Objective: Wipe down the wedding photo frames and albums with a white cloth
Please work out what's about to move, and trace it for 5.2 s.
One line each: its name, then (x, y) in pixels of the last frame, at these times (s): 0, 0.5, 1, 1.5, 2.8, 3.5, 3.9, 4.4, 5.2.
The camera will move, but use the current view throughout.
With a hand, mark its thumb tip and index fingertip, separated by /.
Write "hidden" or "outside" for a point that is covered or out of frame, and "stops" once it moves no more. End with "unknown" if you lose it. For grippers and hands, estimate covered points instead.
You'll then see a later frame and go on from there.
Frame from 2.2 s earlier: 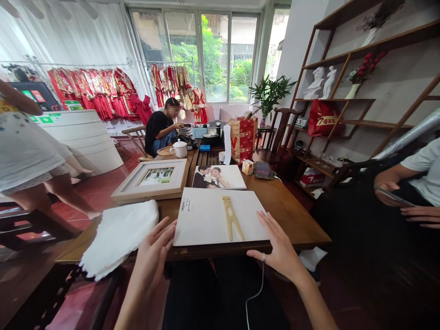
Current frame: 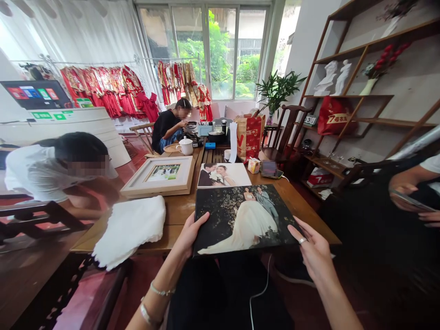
dark wedding photo plaque with white back: (244, 217) (243, 214) (242, 213) (241, 212) (245, 237) stops
white wedding couple portrait plaque: (223, 175) (223, 175) (223, 175) (223, 175) (228, 171) (228, 149) (242, 175) (242, 202) (245, 208)
left hand: (212, 214)/(211, 212) (214, 212)/(211, 214) (216, 212)/(201, 221) (215, 211)/(194, 221) (213, 176)/(203, 173) (208, 152)/(201, 149) (216, 181)/(209, 178) (223, 210)/(206, 211) (223, 214)/(204, 212)
right hand: (291, 225)/(294, 216) (283, 223)/(283, 215) (280, 220)/(280, 214) (275, 218)/(280, 219) (243, 170)/(245, 170) (253, 153)/(257, 148) (273, 176)/(274, 176) (273, 199)/(275, 204) (269, 202)/(275, 210)

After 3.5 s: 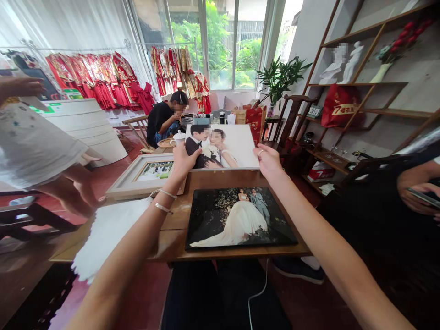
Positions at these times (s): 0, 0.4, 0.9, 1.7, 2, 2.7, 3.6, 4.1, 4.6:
dark wedding photo plaque with white back: (237, 216) (237, 216) (237, 216) (237, 216) (237, 216) (237, 217) (232, 209) (230, 195) (229, 189)
white wedding couple portrait plaque: (221, 148) (233, 182) (238, 213) (239, 217) (238, 217) (236, 215) (232, 206) (229, 192) (228, 187)
left hand: (200, 150)/(193, 145) (206, 187)/(199, 181) (216, 218)/(198, 219) (217, 221)/(195, 218) (205, 208)/(194, 211) (191, 211)/(193, 208) (195, 194)/(192, 207) (206, 208)/(192, 188) (202, 217)/(196, 182)
right hand: (252, 150)/(257, 145) (274, 179)/(276, 179) (274, 205)/(276, 209) (269, 206)/(276, 214) (274, 205)/(279, 215) (271, 202)/(274, 209) (265, 202)/(274, 202) (261, 185)/(263, 185) (253, 181)/(260, 180)

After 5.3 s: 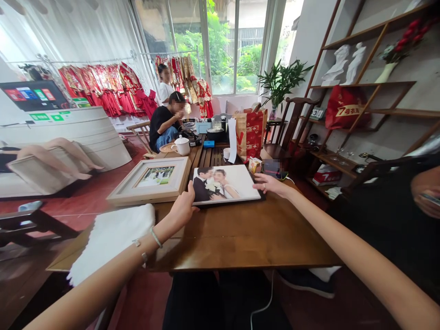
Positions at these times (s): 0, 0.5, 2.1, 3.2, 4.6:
dark wedding photo plaque with white back: (226, 185) (225, 183) (211, 188) (211, 188) hidden
wooden frame with green garden wedding photo: (155, 177) (155, 177) (155, 178) (160, 172) (228, 231)
left hand: (196, 208)/(192, 182) (193, 202)/(191, 178) (119, 192)/(113, 199) (116, 192)/(115, 201) (183, 263)/(174, 269)
right hand: (252, 187)/(253, 175) (251, 200)/(253, 174) (184, 196)/(189, 199) (185, 192)/(194, 198) (283, 279)/(293, 298)

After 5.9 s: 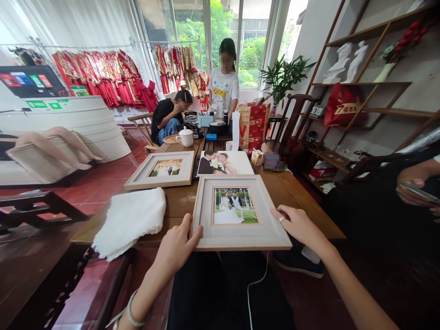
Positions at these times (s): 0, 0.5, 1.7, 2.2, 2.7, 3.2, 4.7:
white cloth: (131, 220) (131, 220) (192, 202) (198, 177) (203, 180) (213, 220) (205, 189)
left hand: (199, 226)/(193, 227) (154, 233)/(157, 214) (194, 221)/(208, 194) (198, 197)/(215, 171) (213, 194)/(224, 177) (217, 248)/(242, 219) (214, 199)/(219, 179)
right hand: (272, 211)/(278, 221) (261, 194)/(260, 183) (262, 198)/(251, 188) (264, 199)/(252, 190) stops

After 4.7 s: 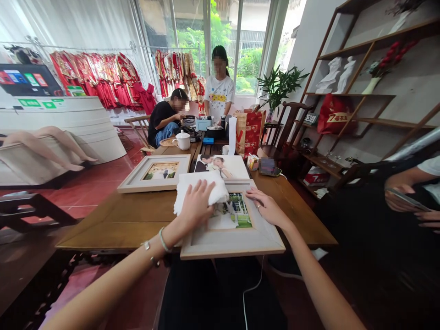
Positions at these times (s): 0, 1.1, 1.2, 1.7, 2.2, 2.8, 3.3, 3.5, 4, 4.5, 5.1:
white cloth: (200, 193) (214, 199) (216, 195) (231, 214) (225, 197) (228, 193) (248, 251) (241, 247) (221, 189) (227, 223) (212, 190)
left hand: (209, 204)/(214, 183) (227, 215)/(230, 192) (229, 207)/(232, 186) (245, 240)/(251, 212) (235, 216)/(239, 190) (238, 211)/(250, 199) (262, 296)/(278, 251) (252, 278)/(270, 243) (230, 200)/(238, 187) (239, 250)/(248, 221) (217, 200)/(229, 189)

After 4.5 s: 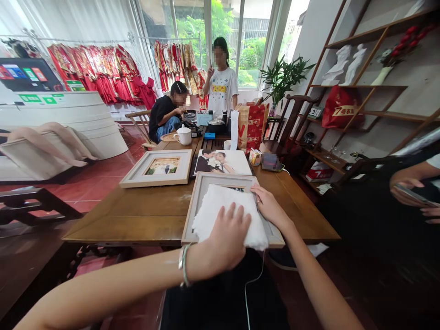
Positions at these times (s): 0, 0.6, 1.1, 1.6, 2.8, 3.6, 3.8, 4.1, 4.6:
white cloth: (229, 217) (213, 185) (209, 191) (202, 210) (204, 230) (210, 202) (210, 233) (217, 230) (237, 221)
left hand: (240, 244)/(250, 216) (219, 195)/(231, 184) (218, 204)/(227, 191) (209, 233)/(224, 205) (199, 260)/(227, 223) (212, 223)/(230, 203) (209, 267)/(234, 227) (225, 262)/(239, 222) (249, 250)/(255, 218)

